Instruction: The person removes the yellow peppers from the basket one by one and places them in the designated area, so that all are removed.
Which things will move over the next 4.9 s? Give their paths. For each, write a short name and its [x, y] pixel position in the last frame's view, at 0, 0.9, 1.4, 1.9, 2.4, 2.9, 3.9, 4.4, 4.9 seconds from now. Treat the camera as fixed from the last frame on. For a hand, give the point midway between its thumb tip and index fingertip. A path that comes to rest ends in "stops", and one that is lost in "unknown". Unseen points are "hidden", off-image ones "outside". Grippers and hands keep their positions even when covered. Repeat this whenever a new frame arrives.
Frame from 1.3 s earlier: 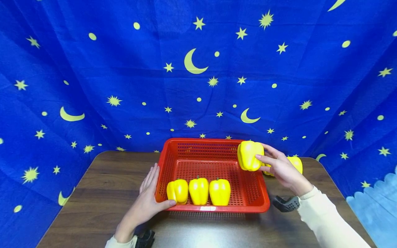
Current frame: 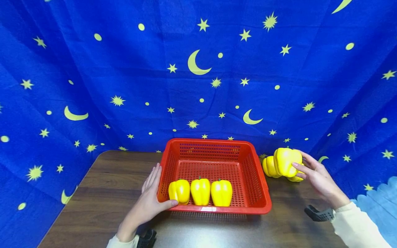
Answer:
yellow bell pepper: [287, 162] [308, 162] [316, 163] [318, 165] [316, 168] stops
right hand: [292, 157] [316, 160] [321, 159] [321, 158] unknown

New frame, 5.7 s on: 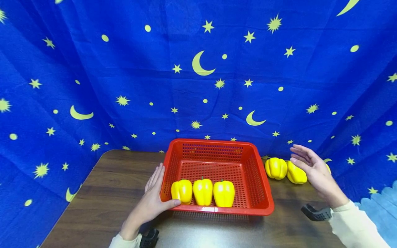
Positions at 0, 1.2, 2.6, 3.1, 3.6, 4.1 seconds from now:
right hand: [291, 153] [242, 149] [221, 178] [221, 185] [222, 189] [222, 188]

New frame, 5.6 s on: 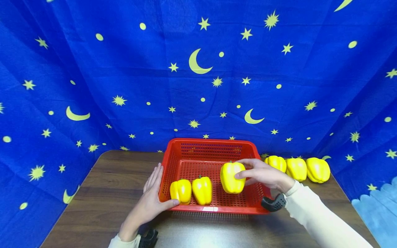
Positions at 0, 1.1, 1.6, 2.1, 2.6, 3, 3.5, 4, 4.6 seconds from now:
yellow bell pepper: [233, 178] [256, 174] [269, 174] [281, 176] [285, 178] [286, 181] [284, 185] [283, 187] [280, 190]
right hand: [232, 171] [259, 167] [273, 167] [284, 168] [290, 170] [290, 174] [286, 177] [286, 180] [283, 182]

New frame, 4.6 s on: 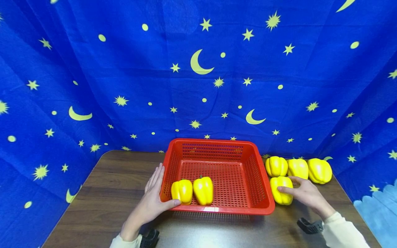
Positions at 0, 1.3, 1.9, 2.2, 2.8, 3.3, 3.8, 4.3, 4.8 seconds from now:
right hand: [284, 182] [287, 182] [288, 169] [281, 165] [258, 161] [241, 160] [223, 163] [209, 169] [206, 178]

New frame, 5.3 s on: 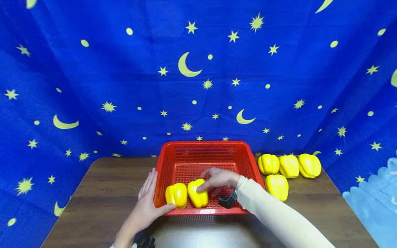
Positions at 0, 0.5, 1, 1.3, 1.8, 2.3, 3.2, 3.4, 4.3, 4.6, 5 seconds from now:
yellow bell pepper: [198, 193] [199, 193] [198, 189] [201, 185] [209, 181] [218, 178] [238, 174] [243, 174] [270, 178] [278, 181] [290, 185]
right hand: [197, 185] [197, 188] [198, 183] [201, 178] [209, 174] [219, 170] [240, 165] [246, 165] [272, 169] [280, 172] [294, 177]

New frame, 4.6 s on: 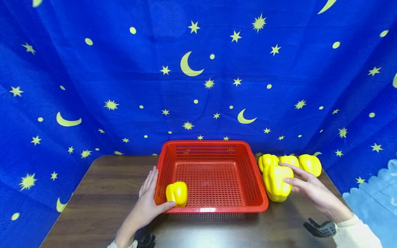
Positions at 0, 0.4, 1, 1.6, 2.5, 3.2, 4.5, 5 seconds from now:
yellow bell pepper: [279, 180] [290, 184] [299, 185] [302, 187] [299, 189] [298, 189] [301, 186] [301, 186]
right hand: [280, 171] [294, 176] [303, 178] [305, 177] [301, 179] [303, 180] [251, 159] [225, 159]

